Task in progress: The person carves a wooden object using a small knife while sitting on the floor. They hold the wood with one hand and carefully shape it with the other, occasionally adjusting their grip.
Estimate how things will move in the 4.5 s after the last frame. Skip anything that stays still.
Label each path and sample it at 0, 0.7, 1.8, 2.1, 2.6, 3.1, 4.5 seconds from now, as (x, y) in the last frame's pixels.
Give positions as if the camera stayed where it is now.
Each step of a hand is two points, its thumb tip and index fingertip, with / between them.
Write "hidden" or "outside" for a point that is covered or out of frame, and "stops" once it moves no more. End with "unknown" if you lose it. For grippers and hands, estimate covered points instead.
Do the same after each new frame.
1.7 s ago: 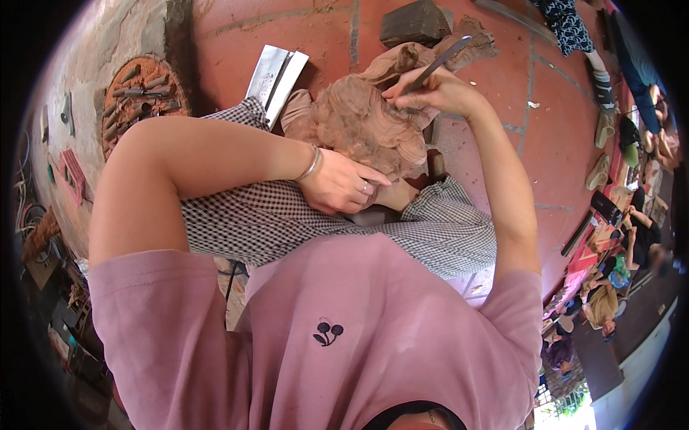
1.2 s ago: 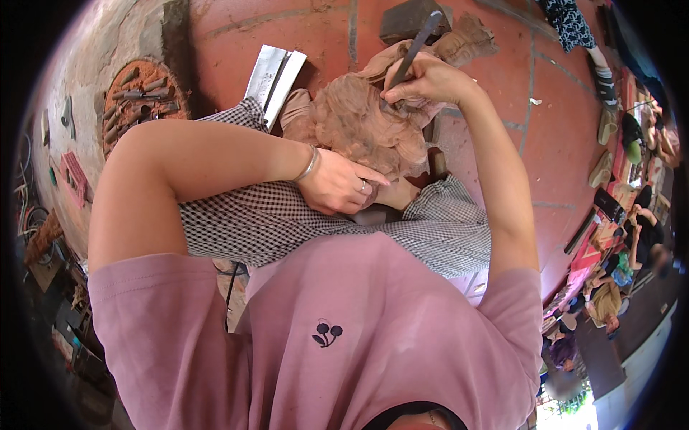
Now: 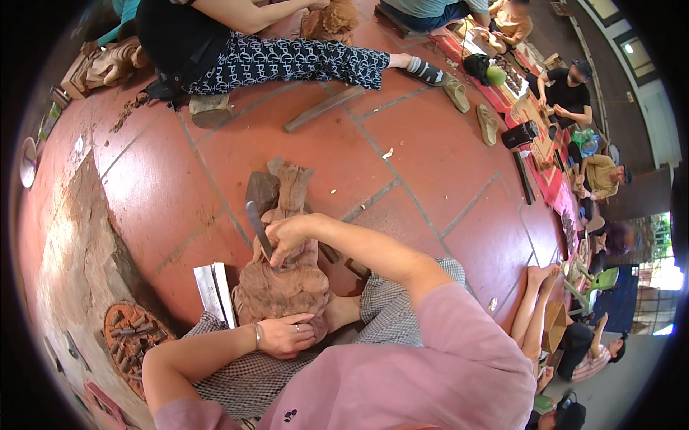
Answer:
flat metal carving knife: (259, 230) (255, 230) (304, 216) (296, 229) (275, 223) (289, 233) (287, 222)
right hand: (275, 267)/(274, 261) (269, 262)/(272, 260) (287, 251)/(285, 248) (295, 267)/(290, 263) (281, 264)/(277, 257) (290, 269)/(286, 262) (279, 257)/(279, 247)

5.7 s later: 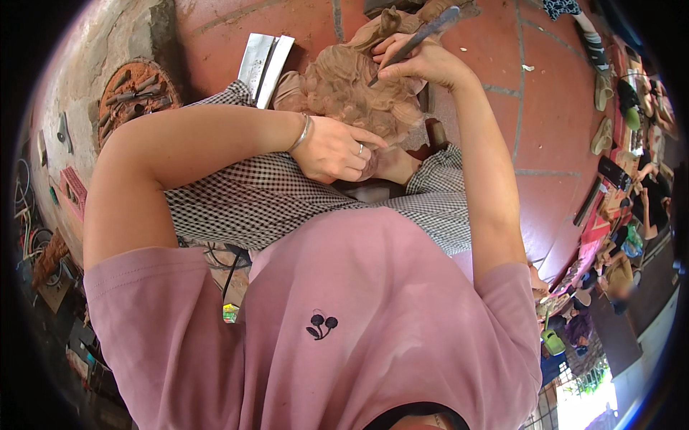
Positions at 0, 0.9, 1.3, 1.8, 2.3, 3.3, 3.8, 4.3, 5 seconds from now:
flat metal carving knife: (416, 41) (398, 32) (405, 30) (410, 39) (425, 51) (422, 45) (418, 40) (456, 64) (410, 47)
right hand: (381, 71)/(382, 63) (377, 70)/(377, 61) (379, 75)/(378, 67) (379, 74)/(375, 67) (385, 74)/(385, 71) (377, 61)/(377, 55) (376, 57)/(378, 54) (405, 56)/(408, 57) (385, 91)/(386, 81)

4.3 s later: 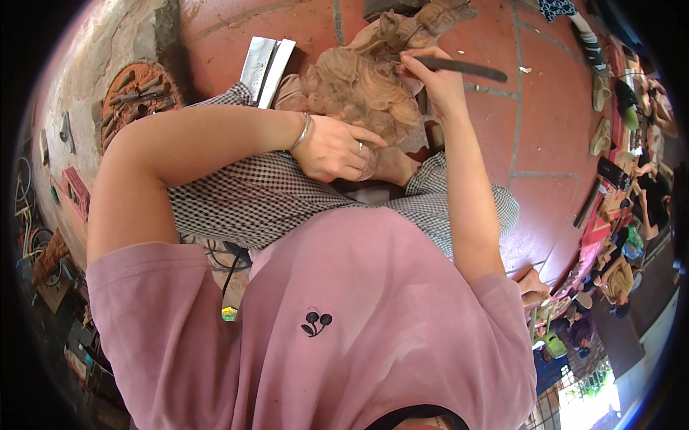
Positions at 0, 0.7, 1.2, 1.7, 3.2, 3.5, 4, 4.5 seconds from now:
flat metal carving knife: (452, 66) (408, 49) (418, 46) (407, 47) (439, 89) (449, 87) (446, 89) (454, 91)
right hand: (403, 58)/(406, 59) (384, 92)/(384, 83) (380, 78)/(382, 74) (376, 80)/(375, 73) (399, 91)/(403, 86) (403, 89)/(406, 86) stops

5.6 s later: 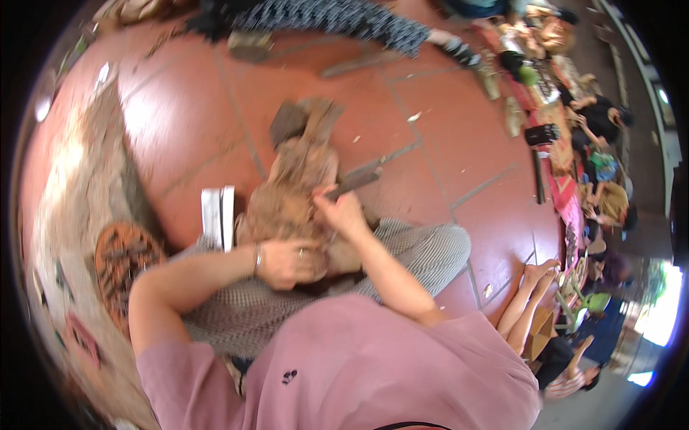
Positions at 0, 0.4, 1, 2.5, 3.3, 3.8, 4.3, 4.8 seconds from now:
flat metal carving knife: (349, 185) (345, 183) (328, 190) (340, 186) (345, 186) (345, 180) (347, 179) (352, 175)
right hand: (315, 200)/(318, 197) (309, 198)/(313, 194) (299, 201)/(308, 194) (312, 201)/(315, 194) (311, 199)/(315, 195) (313, 196)/(318, 193) stops

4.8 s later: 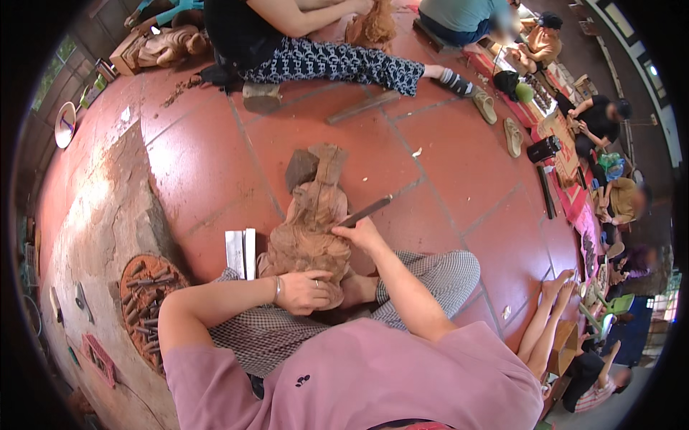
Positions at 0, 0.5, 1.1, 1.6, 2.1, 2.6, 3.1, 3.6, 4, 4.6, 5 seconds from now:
flat metal carving knife: (363, 213) (366, 221) (359, 228) (361, 227) (365, 225) (368, 222) (383, 229) (370, 220) (366, 216) (364, 213) (360, 208)
right hand: (332, 232)/(337, 230) (334, 233)/(338, 235) (328, 240)/(334, 240) (330, 236)/(335, 236) (336, 233)/(340, 234) (339, 232)/(345, 233) (352, 227)/(358, 232) (337, 231)/(340, 231) (337, 231)/(337, 228) (334, 228)/(336, 227) (332, 227)/(336, 227)

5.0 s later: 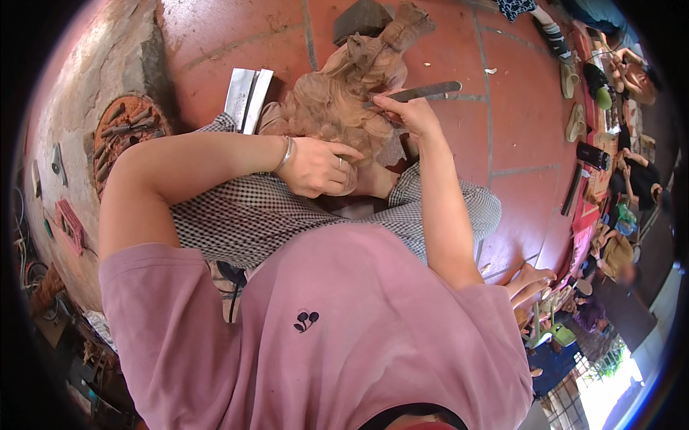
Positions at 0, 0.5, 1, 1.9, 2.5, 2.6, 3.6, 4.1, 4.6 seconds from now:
flat metal carving knife: (418, 92) (423, 91) (417, 82) (406, 103) (395, 118) (393, 119) (413, 117) (403, 126) (406, 122)
right hand: (376, 99)/(379, 101) (380, 93)/(383, 98) (371, 98)/(376, 97) (362, 109)/(369, 106) (357, 111)/(364, 111) (355, 111)/(363, 111) (369, 108)/(372, 111) (363, 112)/(371, 118) (361, 111)/(367, 113)

